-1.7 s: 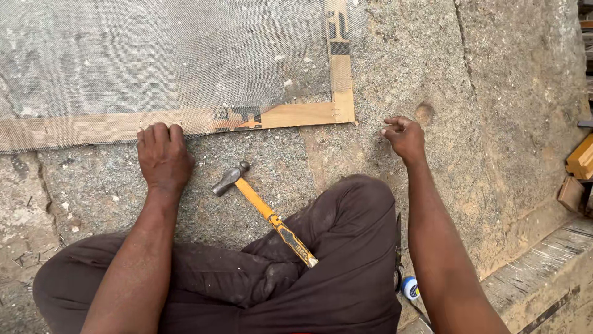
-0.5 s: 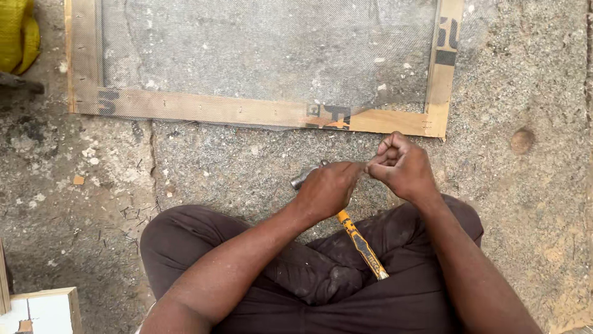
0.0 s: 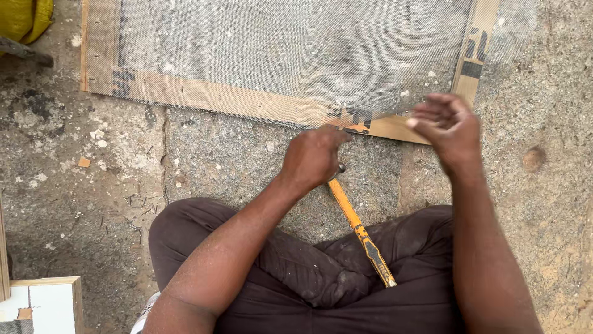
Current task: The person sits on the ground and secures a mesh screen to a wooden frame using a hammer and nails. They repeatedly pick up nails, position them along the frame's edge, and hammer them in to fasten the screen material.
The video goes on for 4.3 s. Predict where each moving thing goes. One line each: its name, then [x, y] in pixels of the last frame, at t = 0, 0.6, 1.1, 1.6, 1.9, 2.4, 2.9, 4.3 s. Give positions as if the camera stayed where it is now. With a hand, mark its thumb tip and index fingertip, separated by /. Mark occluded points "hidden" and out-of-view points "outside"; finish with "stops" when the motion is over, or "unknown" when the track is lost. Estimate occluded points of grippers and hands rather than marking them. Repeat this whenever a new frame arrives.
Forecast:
wire mesh screen sheet: [292, 46] [302, 43] [297, 43] [302, 46] [304, 48] [309, 47] [307, 53] [336, 11]
small metal nail: [347, 135] [305, 102] [309, 93] [330, 106] [330, 107] [332, 107] [333, 106] [349, 110]
left hand: [333, 138]/[346, 135] [300, 103]/[301, 100] [307, 96]/[305, 90] [328, 104]/[327, 101] [328, 107]/[328, 102] [331, 108]/[331, 103] [333, 105]/[333, 105] [349, 111]/[348, 105]
right hand: [413, 128]/[428, 109] [502, 133]/[489, 124] [351, 119]/[352, 115] [339, 119]/[345, 125] [336, 123]/[336, 127] [334, 128]/[336, 128] [331, 131]/[333, 132] [338, 124]/[338, 124]

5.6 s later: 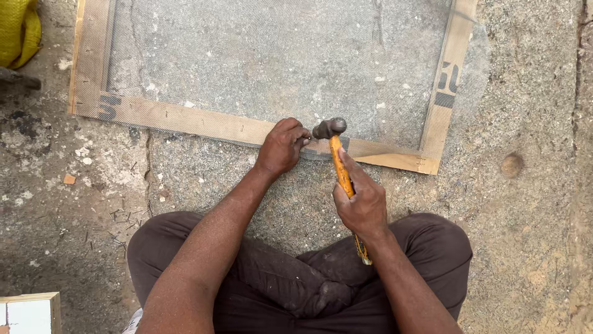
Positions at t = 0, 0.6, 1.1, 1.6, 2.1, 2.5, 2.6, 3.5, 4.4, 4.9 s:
ball-peen hammer with yellow handle: [348, 189] [341, 193] [358, 185] [355, 176] [333, 191] [332, 184] [335, 177] [332, 234] stops
left hand: [308, 139]/[308, 136] [307, 141]/[307, 136] [297, 148]/[295, 144] [297, 150]/[295, 146] [296, 147]/[295, 142] [295, 148]/[293, 146] [295, 149]/[293, 146] [286, 149]/[289, 140] [285, 144]/[286, 137] [283, 169]/[291, 146]
right hand: [337, 185]/[343, 151] [333, 190]/[341, 158] [344, 184]/[360, 155] [340, 181]/[358, 152] [332, 179]/[339, 155] [329, 177]/[330, 149] [331, 177]/[332, 148] [321, 231]/[319, 196] [458, 207]/[468, 185] [446, 184]/[447, 178]

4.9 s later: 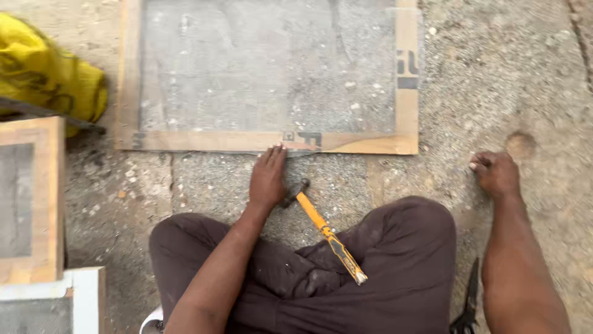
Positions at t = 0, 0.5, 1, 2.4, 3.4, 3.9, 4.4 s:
wire mesh screen sheet: [269, 60] [269, 60] [269, 60] [260, 67] [271, 78] [270, 81] [270, 76]
small metal nail: hidden hidden hidden [302, 122] [322, 128] stops
left hand: [279, 168]/[283, 148] [338, 206]/[342, 175] [310, 223]/[318, 205] [305, 127]/[301, 116] [319, 128]/[320, 125] [318, 127]/[318, 128] [316, 127]/[316, 131]
right hand: [472, 167]/[473, 161] [387, 162]/[390, 155] [353, 176]/[358, 147] [329, 137]/[331, 137] [331, 145]/[337, 150] stops

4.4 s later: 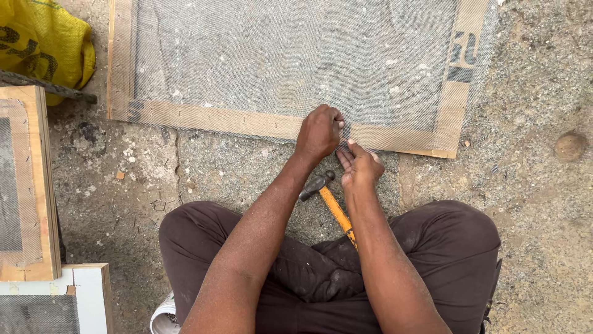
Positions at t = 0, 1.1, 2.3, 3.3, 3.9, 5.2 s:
ball-peen hammer with yellow handle: [346, 225] [346, 225] [379, 222] [358, 193] [349, 186] [355, 177]
wire mesh screen sheet: [292, 56] [290, 53] [272, 51] stops
small metal nail: [343, 123] [344, 128] [335, 134] [332, 137] [323, 138] [323, 138]
left hand: [339, 119]/[339, 124] [343, 127]/[341, 130] [340, 134]/[341, 134] [340, 133]/[342, 134] [327, 152]/[324, 130] [317, 155]/[318, 132]
right hand: [352, 143]/[358, 145] [351, 145]/[357, 147] [365, 219]/[375, 175] [359, 192]/[368, 159] [350, 190]/[360, 160] [349, 188]/[354, 159]

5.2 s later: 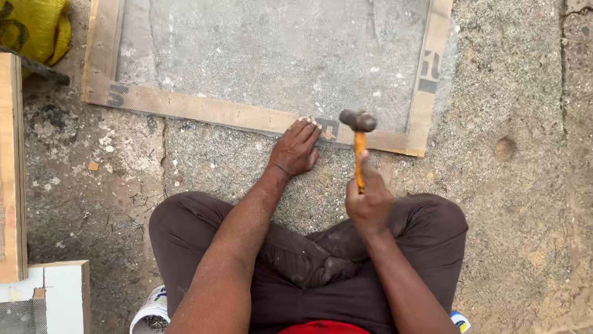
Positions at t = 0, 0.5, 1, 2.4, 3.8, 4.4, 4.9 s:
ball-peen hammer with yellow handle: [360, 173] [347, 230] [344, 225] stops
wire mesh screen sheet: [269, 51] [269, 51] [290, 37] [290, 30] [290, 30] [280, 43] [284, 51]
small metal nail: hidden hidden hidden hidden [373, 149] [340, 98] [351, 99]
left hand: [317, 154]/[319, 133] [311, 151]/[319, 138] [371, 153]/[388, 136] [381, 127]/[377, 125] [374, 151]/[374, 144] [340, 100]/[337, 95] [351, 99]/[350, 91]
right hand: [356, 181]/[366, 153] [336, 223]/[339, 197] [410, 138]/[415, 148] [467, 146]/[472, 140] [377, 151]/[380, 146] [365, 108]/[357, 118] [357, 113]/[356, 119]

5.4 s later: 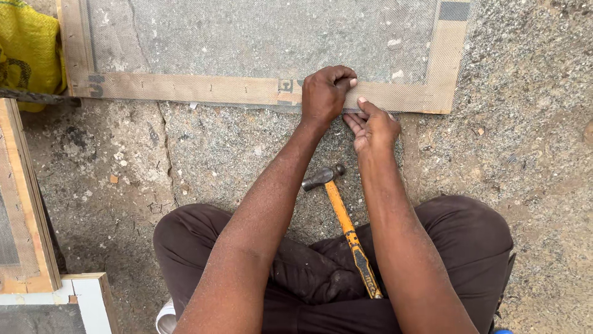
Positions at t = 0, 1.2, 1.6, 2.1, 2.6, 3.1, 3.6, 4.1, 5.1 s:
ball-peen hammer with yellow handle: [349, 232] [349, 232] [351, 227] [417, 139] [394, 118] [393, 124] [407, 132] [426, 95] [405, 103]
wire mesh screen sheet: [261, 37] [249, 24] outside stops
small metal nail: [355, 80] [351, 93] [354, 92] [356, 99] [355, 77] [347, 82] [353, 88] stops
left hand: [356, 79]/[355, 77] [353, 94]/[352, 92] [355, 92]/[353, 92] [360, 104]/[356, 94] [357, 87]/[353, 74] [351, 86]/[348, 76] [348, 115]/[347, 91] [346, 102]/[342, 99] [349, 99]/[342, 100]
right hand: [362, 101]/[364, 104] [359, 107]/[360, 110] [338, 208]/[348, 179] [409, 139]/[426, 87] [384, 119]/[390, 70] [385, 118]/[392, 74] [397, 131]/[410, 87] [417, 98]/[428, 45] [399, 104]/[398, 62]

